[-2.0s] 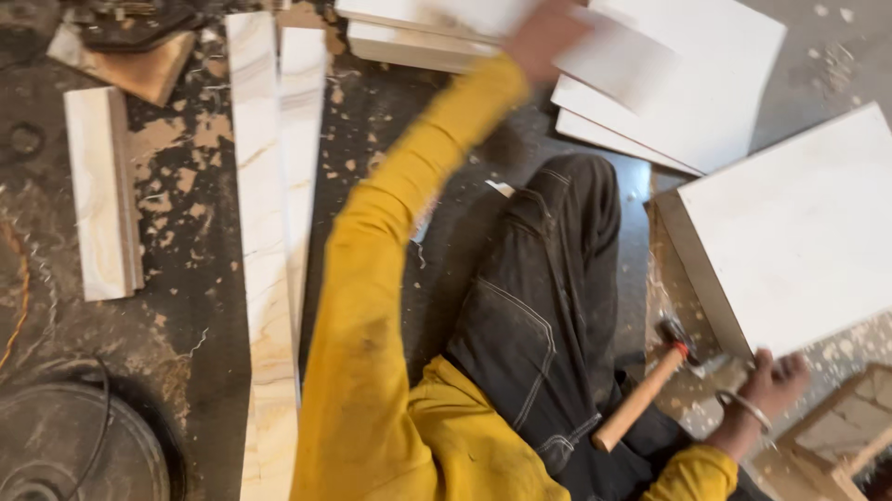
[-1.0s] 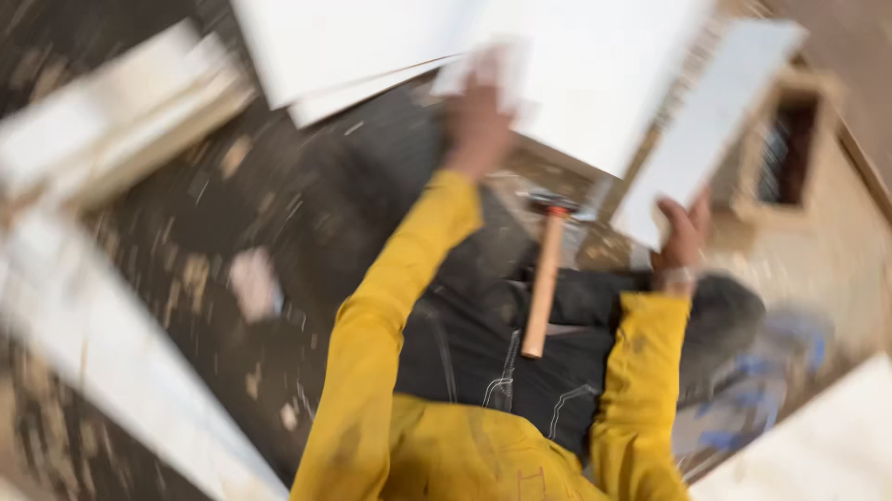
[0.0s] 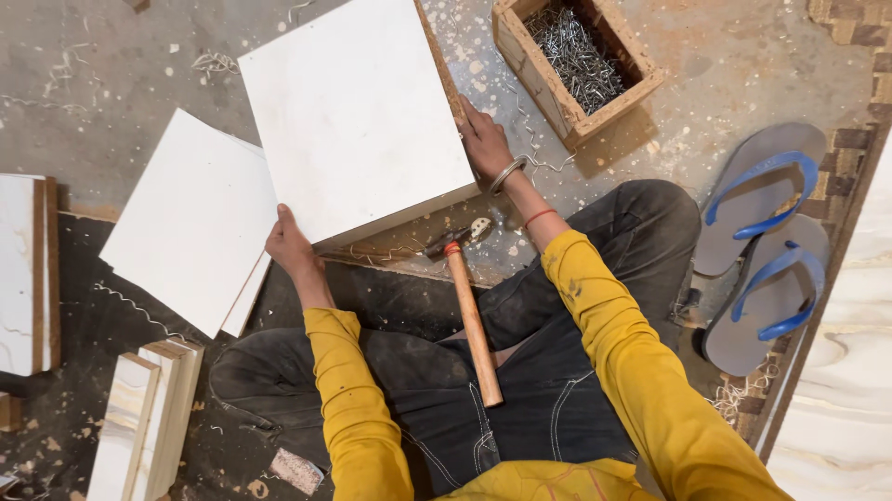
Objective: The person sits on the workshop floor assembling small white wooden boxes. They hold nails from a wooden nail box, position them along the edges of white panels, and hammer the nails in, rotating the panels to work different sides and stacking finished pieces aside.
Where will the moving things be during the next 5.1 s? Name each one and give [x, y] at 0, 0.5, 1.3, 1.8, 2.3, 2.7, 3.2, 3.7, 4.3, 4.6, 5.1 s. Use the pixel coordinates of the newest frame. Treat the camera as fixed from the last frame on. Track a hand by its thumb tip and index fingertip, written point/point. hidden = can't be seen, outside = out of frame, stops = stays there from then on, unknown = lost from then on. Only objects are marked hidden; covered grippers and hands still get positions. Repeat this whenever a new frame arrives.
white wooden box: [358, 125] [358, 123] [347, 130] [345, 120] [347, 118] [346, 119] [346, 119] [342, 139] [334, 141] [332, 138] [332, 146]
narrow white laminated board: [443, 72] [441, 75] [441, 91] [430, 75] [431, 79] [427, 73] [427, 82] [434, 101] hidden hidden hidden
left hand: [279, 205]/[304, 220] [274, 204]/[298, 219] [247, 189]/[265, 216] [252, 201]/[275, 216] [250, 203]/[272, 214] [251, 203]/[276, 218] [252, 204]/[269, 231] [258, 204]/[278, 231] [264, 206]/[287, 225] [259, 206]/[284, 227] [256, 207]/[284, 233]
right hand: [456, 117]/[458, 89] [454, 116]/[464, 111] [446, 122]/[450, 98] [446, 131]/[447, 103] [442, 137]/[444, 103] [438, 136]/[442, 103] [435, 136]/[438, 104] [432, 126]/[435, 101] [424, 158]/[441, 115] [432, 152]/[435, 142] [448, 155]/[441, 163]

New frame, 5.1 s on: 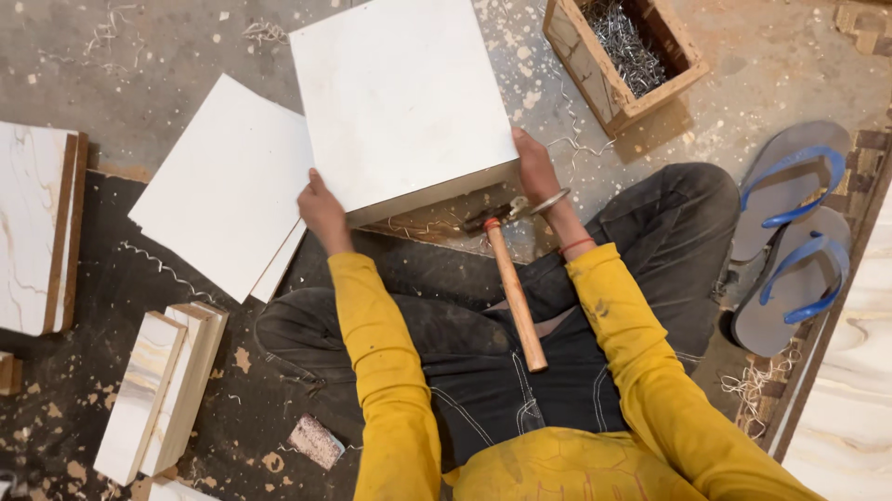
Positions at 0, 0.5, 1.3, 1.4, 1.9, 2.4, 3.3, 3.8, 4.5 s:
white wooden box: [403, 104] [394, 95] [386, 96] [379, 96] [379, 113] [369, 107] [399, 102] stops
narrow white laminated board: hidden hidden [474, 61] [476, 66] [477, 85] [469, 76] [513, 73] [504, 72] [494, 74]
left hand: [309, 167]/[332, 197] [283, 156]/[301, 183] [273, 157]/[295, 172] [272, 156]/[293, 171] [297, 165]/[315, 187] [275, 161]/[295, 179] [295, 161]/[314, 179] [295, 162]/[311, 170] [291, 154]/[307, 173]
right hand: [509, 124]/[497, 134] [454, 197]/[463, 166] [478, 150]/[481, 109] [482, 145]/[484, 109] [482, 138]/[484, 106] [482, 146]/[493, 140] [525, 157]/[537, 156] [506, 163]/[526, 162] [493, 164]/[507, 165]

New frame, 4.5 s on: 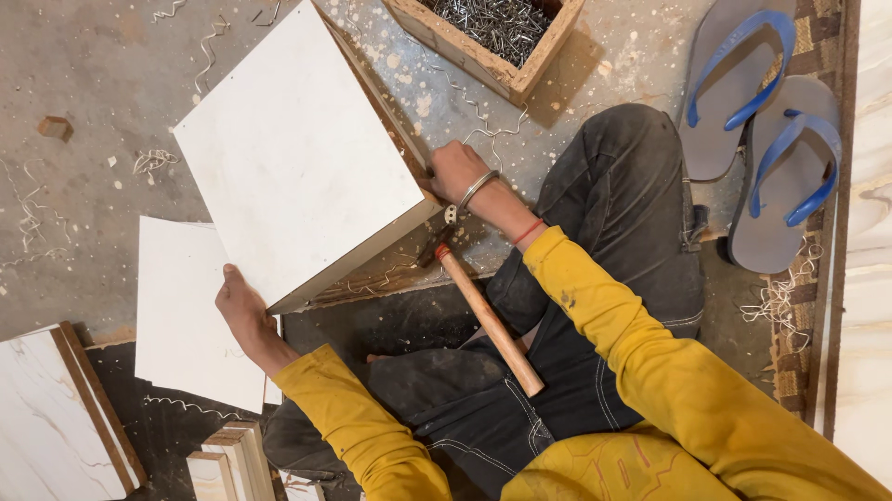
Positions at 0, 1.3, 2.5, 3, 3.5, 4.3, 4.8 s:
white wooden box: [300, 157] [297, 172] [301, 163] [301, 174] [301, 187] [308, 189] [312, 181]
narrow white laminated board: [376, 92] [397, 131] [393, 124] [397, 151] [397, 159] [409, 166] [397, 119]
hammer with wooden handle: [484, 312] [484, 312] [484, 312] [484, 312] [484, 312] [484, 312] [500, 327]
left hand: [227, 269]/[254, 274] [251, 282]/[276, 300] [409, 161]/[373, 140] [401, 207]/[381, 172] [405, 203]/[386, 168] [400, 207]/[384, 175] [480, 46]/[484, 28]
right hand: [421, 181]/[438, 173] [419, 169]/[425, 157] [439, 166]/[434, 158] [436, 208]/[438, 183] [437, 204]/[434, 183] [440, 215]/[443, 192] [466, 300]/[475, 284]

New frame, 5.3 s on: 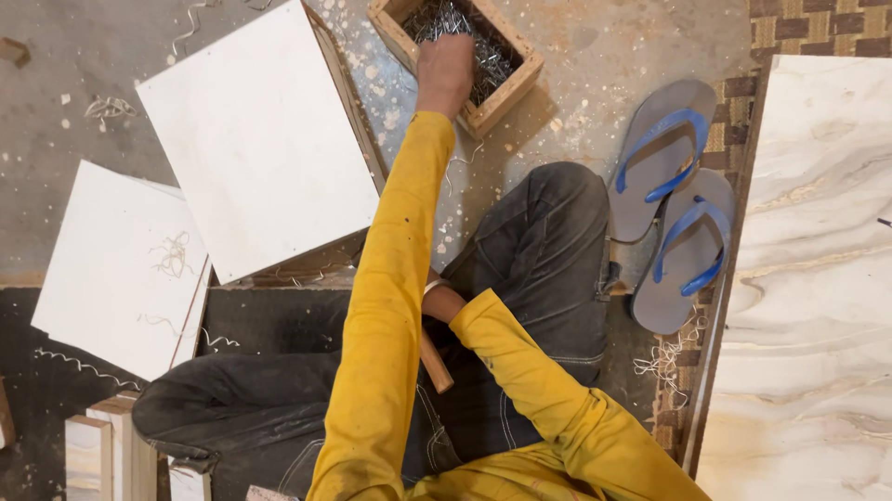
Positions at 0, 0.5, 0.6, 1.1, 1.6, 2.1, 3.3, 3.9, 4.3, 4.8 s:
hammer with wooden handle: [429, 355] [413, 308] [414, 311] [446, 251] [459, 225] [457, 226] [421, 236] [406, 254] [409, 251] [414, 243]
small steel nail: hidden [301, 139] [280, 158] [302, 192] [348, 187] [362, 199] stops
left hand: [472, 46]/[473, 51] [298, 138]/[300, 140] [277, 162]/[276, 164] [306, 196]/[300, 195] [349, 194]/[347, 186] [364, 202]/[362, 197] [366, 200]/[361, 195] [363, 200]/[359, 194] [366, 198]/[361, 194] [369, 196]/[363, 193]
right hand: [382, 279]/[377, 265] [391, 295]/[383, 259] [391, 300]/[379, 267] [436, 243]/[440, 188] [444, 215]/[446, 177] [445, 222]/[446, 184] [418, 265]/[419, 256] [417, 287]/[425, 261] [422, 282]/[427, 256] [425, 280]/[430, 255]

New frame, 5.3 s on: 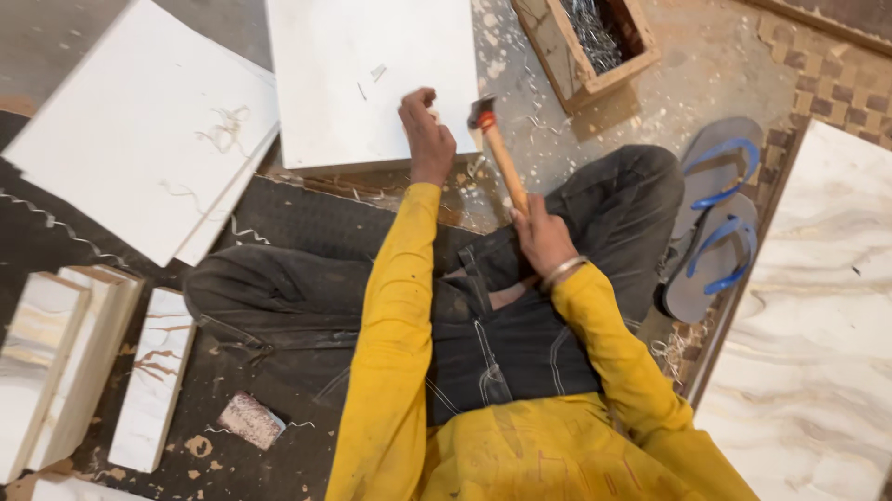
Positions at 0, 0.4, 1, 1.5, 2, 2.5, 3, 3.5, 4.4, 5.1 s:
white wooden box: [374, 67] [374, 67] [374, 67] [374, 67] [365, 74] [395, 91] [390, 95] [389, 101] [410, 59] [398, 69]
hammer with wooden handle: [509, 178] [506, 173] [529, 166] [518, 183] stops
left hand: [435, 129]/[433, 95] [432, 130]/[438, 100] [424, 111]/[423, 86] [383, 67]/[381, 61] [254, 21]/[255, 29] [342, 63]/[339, 59] [338, 95]/[337, 89] [303, 70]/[306, 64] outside outside
right hand: [512, 209]/[524, 194] [508, 214]/[523, 204] [530, 212]/[545, 189] [476, 63]/[490, 24] [459, 2]/outside [472, 3]/outside [469, 2]/outside [465, 8]/outside [468, 4]/outside [466, 3]/outside

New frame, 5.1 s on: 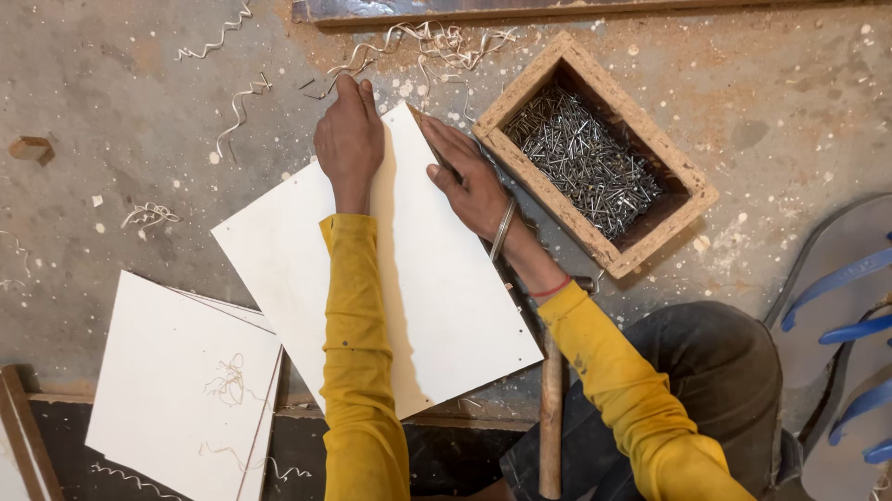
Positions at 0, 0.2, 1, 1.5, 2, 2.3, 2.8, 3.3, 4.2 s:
hammer with wooden handle: [552, 390] [552, 390] [551, 380] [504, 204] [490, 185] [494, 182] [490, 198] [490, 206] [443, 188]
left hand: [365, 83]/[357, 101] [365, 82]/[358, 99] [358, 81]/[353, 94] [362, 80]/[354, 91] [367, 82]/[358, 91] [366, 82]/[358, 91] [364, 82]/[357, 96] [361, 82]/[355, 99] [330, 85]/[336, 69]
right hand: [430, 168]/[426, 123] [430, 169]/[424, 121] [546, 339]/[567, 306] [494, 192]/[499, 142] [473, 147]/[479, 110] [471, 143]/[480, 111] [463, 155]/[474, 119] [464, 166]/[471, 127] [427, 187]/[412, 130]

